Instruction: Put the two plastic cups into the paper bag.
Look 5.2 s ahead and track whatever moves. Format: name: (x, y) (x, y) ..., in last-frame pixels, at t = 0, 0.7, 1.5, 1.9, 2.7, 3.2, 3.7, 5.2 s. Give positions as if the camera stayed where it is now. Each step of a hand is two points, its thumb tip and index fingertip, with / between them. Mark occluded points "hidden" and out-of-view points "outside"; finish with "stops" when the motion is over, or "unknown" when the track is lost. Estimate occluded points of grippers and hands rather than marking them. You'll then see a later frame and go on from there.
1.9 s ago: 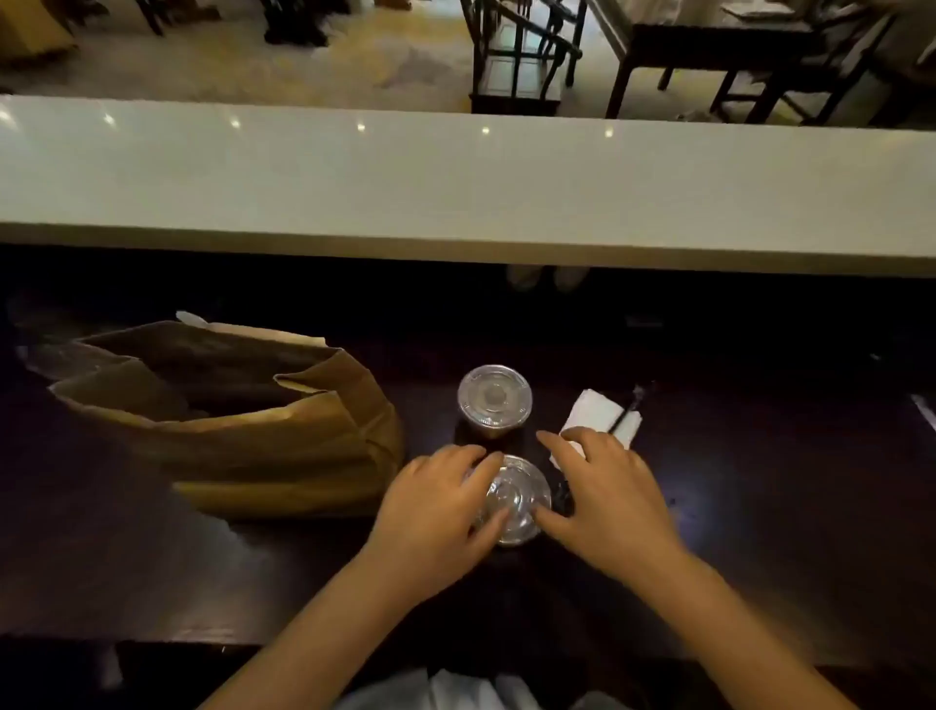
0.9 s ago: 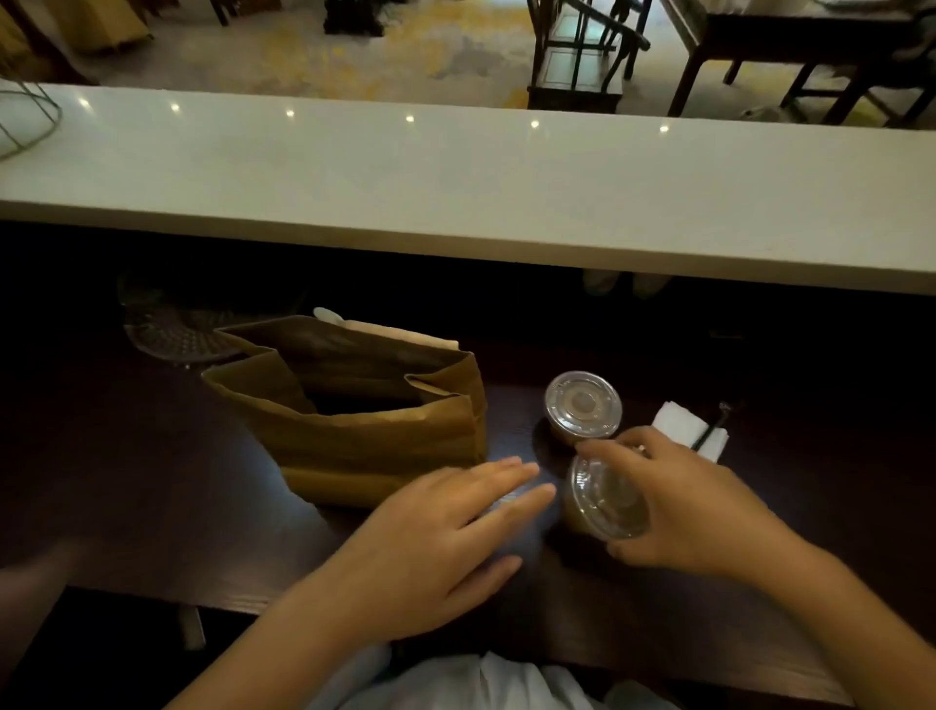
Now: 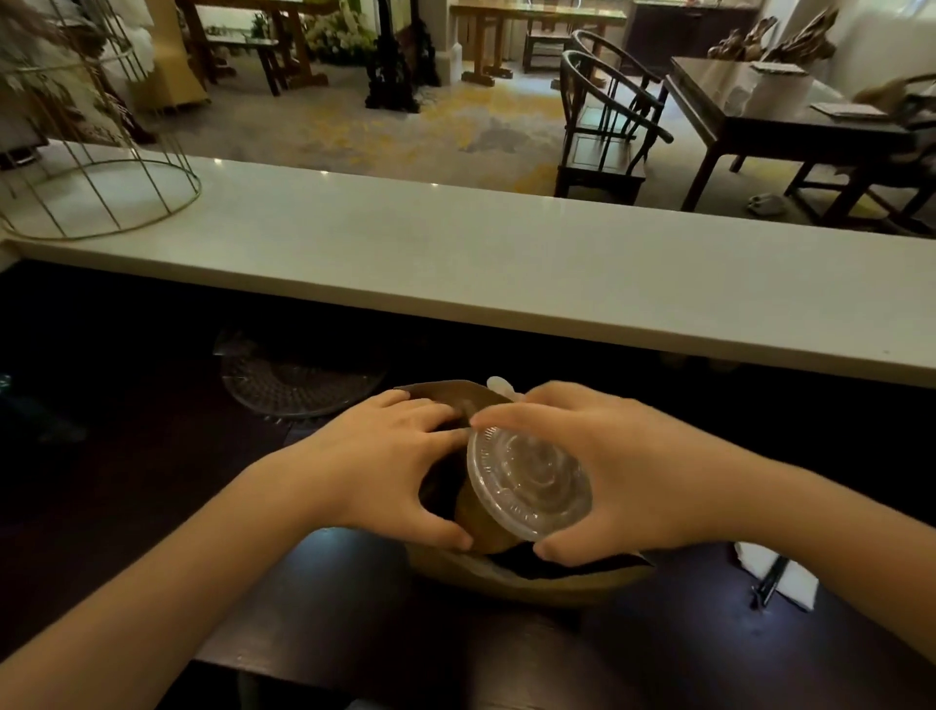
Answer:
clear lidded plastic cup: (522, 486) (473, 503) (438, 506) (433, 505) (455, 491) stops
clear lidded plastic cup: (693, 483) (693, 483) (693, 483) (693, 483) (693, 483) (681, 483) (695, 482) (549, 367)
brown paper bag: (512, 520) (515, 483) (499, 481) (504, 484) (461, 475) (461, 475) (461, 475) (485, 496)
left hand: (478, 539)/(493, 430) (431, 542)/(453, 404) (404, 519)/(415, 388) (410, 524)/(427, 390) (740, 566)/(717, 533) (705, 555)/(687, 486) (629, 501)/(620, 504) (486, 501)/(493, 429)
right hand: (527, 555)/(467, 409) (488, 533)/(442, 454) (450, 526)/(406, 493) (446, 526)/(409, 481) (743, 526)/(737, 465) (684, 520)/(667, 445) (702, 516)/(672, 437) (566, 429)/(515, 272)

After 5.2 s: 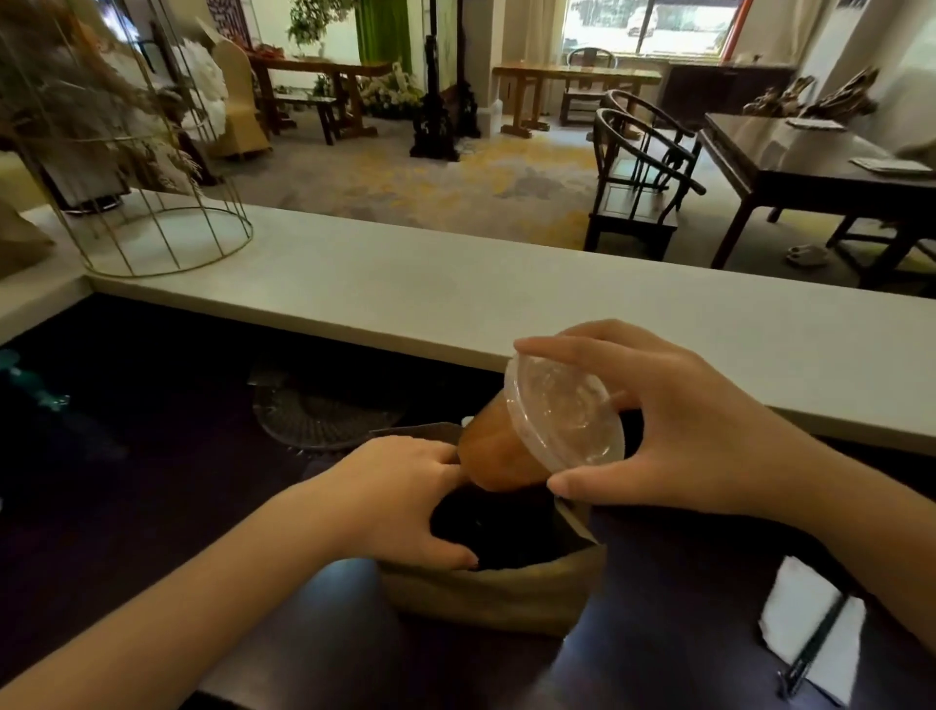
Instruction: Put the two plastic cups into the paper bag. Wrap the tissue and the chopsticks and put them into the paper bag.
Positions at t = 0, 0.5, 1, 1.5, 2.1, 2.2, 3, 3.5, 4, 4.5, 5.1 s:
clear lidded plastic cup: (541, 427) (466, 494) (552, 558) (529, 568) (522, 569) (521, 564) hidden hidden hidden hidden hidden
white tissue and black chopsticks: (813, 632) (813, 632) (813, 632) (813, 632) (813, 632) (813, 632) (813, 632) (813, 632) (828, 627) (846, 648) (846, 649)
brown paper bag: (490, 545) (502, 534) (534, 535) (531, 550) (535, 544) (534, 544) (494, 529) stops
left hand: (484, 552)/(497, 478) (449, 572)/(467, 430) (449, 585)/(463, 422) (442, 595)/(459, 432) (443, 592)/(465, 431) (442, 584)/(467, 432) (669, 518)/(658, 466) (862, 673)/(838, 636) (788, 627)/(781, 625) (809, 622)/(835, 651) (838, 656)/(855, 665)
right hand: (553, 490)/(513, 337) (450, 538)/(430, 441) (553, 586)/(521, 500) (536, 579)/(526, 516) (514, 583)/(515, 515) (509, 582)/(516, 524) (727, 538)/(747, 502) outside/(918, 608) (848, 668)/(821, 611) (867, 696)/(833, 630) (866, 697)/(846, 623)

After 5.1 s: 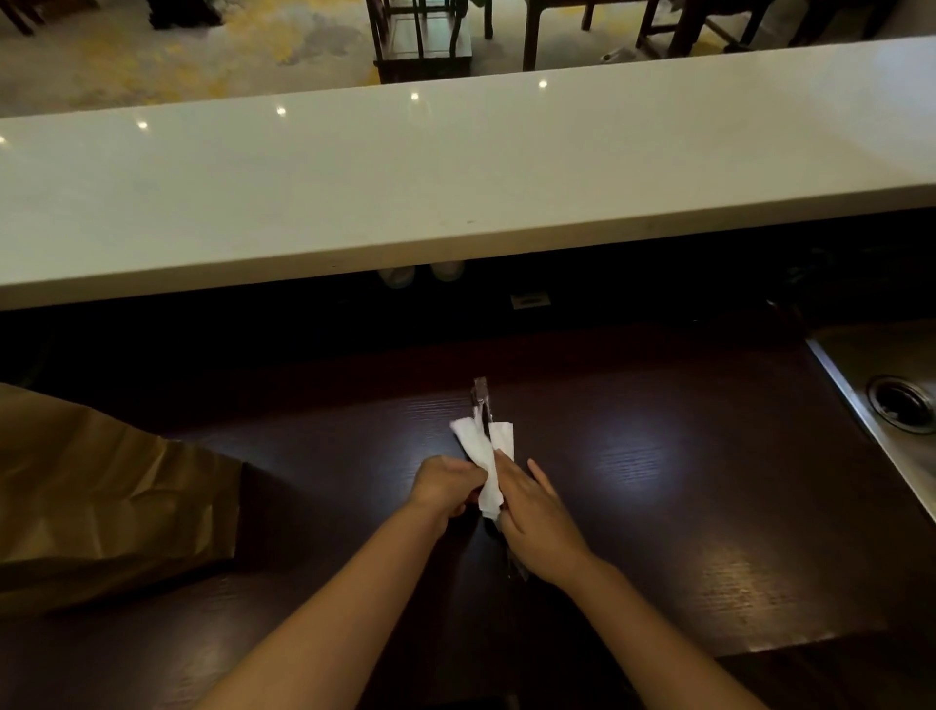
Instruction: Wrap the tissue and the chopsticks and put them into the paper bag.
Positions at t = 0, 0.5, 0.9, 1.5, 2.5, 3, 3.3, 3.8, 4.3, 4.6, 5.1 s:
white tissue and black chopsticks: (488, 463) (479, 465) (444, 466) (422, 475) (88, 383) outside outside outside outside (37, 535) (60, 528)
brown paper bag: (102, 501) (102, 501) (102, 501) (102, 501) (102, 501) (102, 501) (102, 501) (64, 509) outside outside outside
left hand: (484, 472)/(487, 476) (481, 475)/(486, 470) (441, 467)/(443, 465) (428, 481)/(431, 476) (14, 336)/outside outside outside outside outside outside outside
right hand: (501, 498)/(488, 441) (495, 481)/(487, 425) (452, 490)/(456, 483) (450, 485)/(432, 485) (95, 419)/(89, 391) outside outside outside outside (42, 539)/(81, 516) (51, 510)/(88, 489)

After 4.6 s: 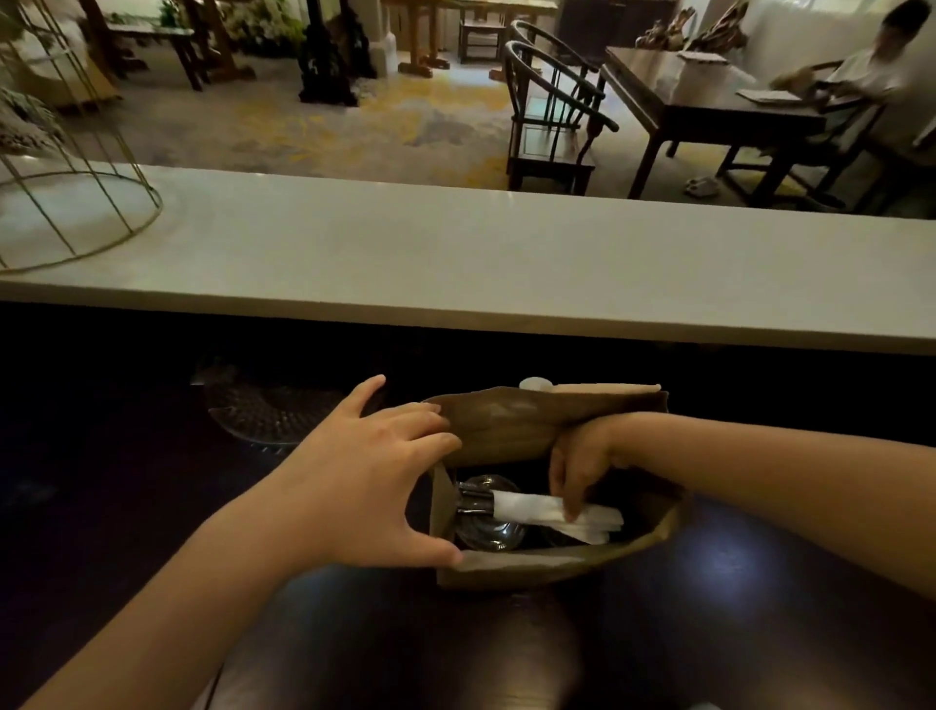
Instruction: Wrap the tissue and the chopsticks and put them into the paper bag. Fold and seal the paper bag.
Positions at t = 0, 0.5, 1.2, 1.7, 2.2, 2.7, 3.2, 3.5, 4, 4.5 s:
brown paper bag: (550, 489) (551, 488) (562, 495) (558, 511) (556, 495) (588, 485) (606, 495) (606, 501) (615, 538) (618, 547)
left hand: (474, 557)/(464, 437) (479, 542)/(470, 431) (505, 562)/(431, 442) (472, 501)/(484, 496) (452, 470)/(431, 450) (488, 418)/(508, 428) (507, 465)/(523, 453) (501, 459)/(521, 447) (512, 478)/(526, 478) (607, 493)/(615, 485)
right hand: (566, 517)/(554, 505) (548, 495)/(538, 483) (654, 564)/(699, 465) (655, 501)/(662, 494) (630, 479)/(684, 358) (678, 416)/(691, 434) (693, 454)/(694, 456) (693, 459)/(682, 449) (699, 487)/(702, 488) (644, 491)/(634, 488)

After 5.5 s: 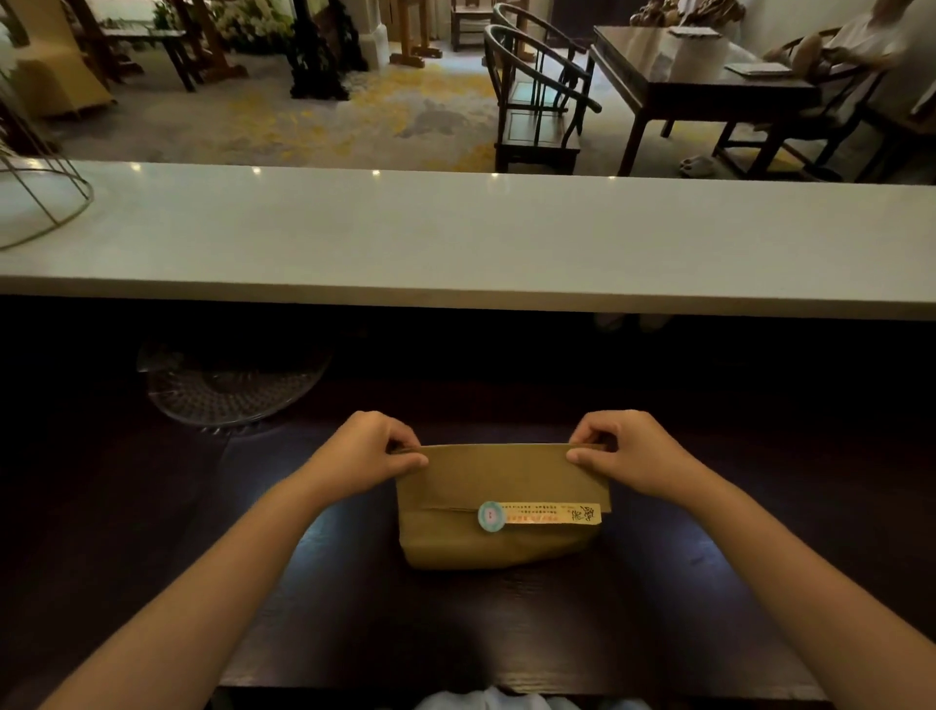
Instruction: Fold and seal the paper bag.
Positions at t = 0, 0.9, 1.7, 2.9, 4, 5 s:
brown paper bag: (502, 505) (493, 502) (497, 489) (497, 484) (550, 427) (466, 451)
left hand: (426, 462)/(424, 464) (510, 556)/(496, 471) (497, 576)/(499, 491) (500, 582)/(475, 497) (590, 447)/(603, 434) (390, 444)/(410, 439)
right hand: (566, 456)/(569, 455) (554, 471)/(539, 433) (523, 531)/(530, 493) (566, 471)/(565, 462) (597, 451)/(594, 448) (540, 404)/(565, 355)

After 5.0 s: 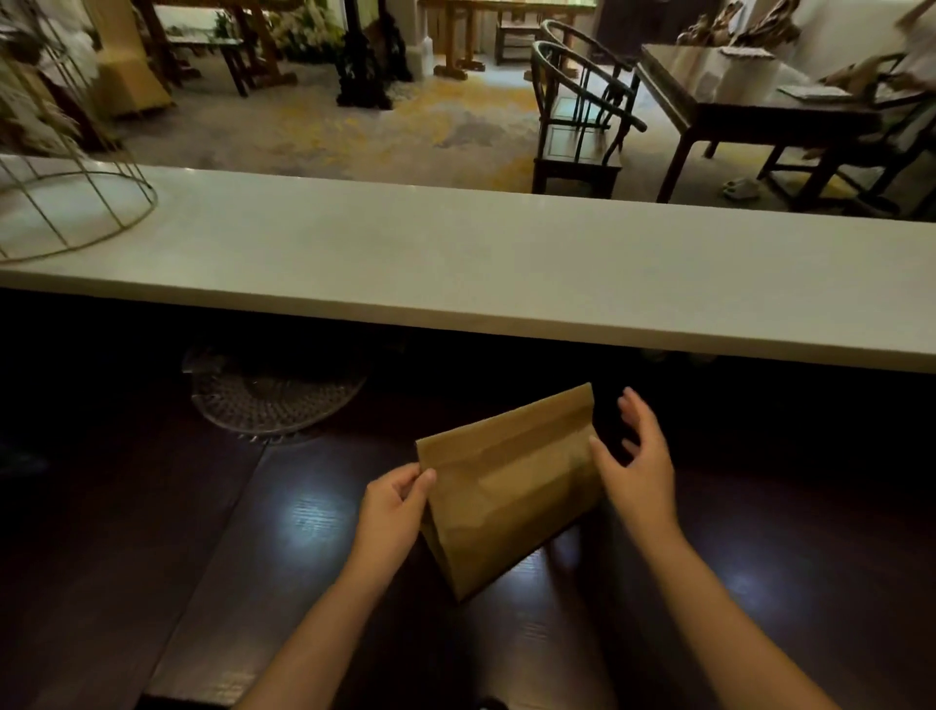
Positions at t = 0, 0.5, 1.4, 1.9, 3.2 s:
brown paper bag: (509, 486) (509, 490) (552, 378) (640, 62) (602, 187)
left hand: (431, 472)/(453, 470) (423, 446)/(433, 442) (444, 292)/(456, 273) outside (519, 112)/(527, 108)
right hand: (589, 442)/(618, 391) (590, 461)/(581, 447) (666, 318)/(661, 306) outside (699, 132)/(698, 133)

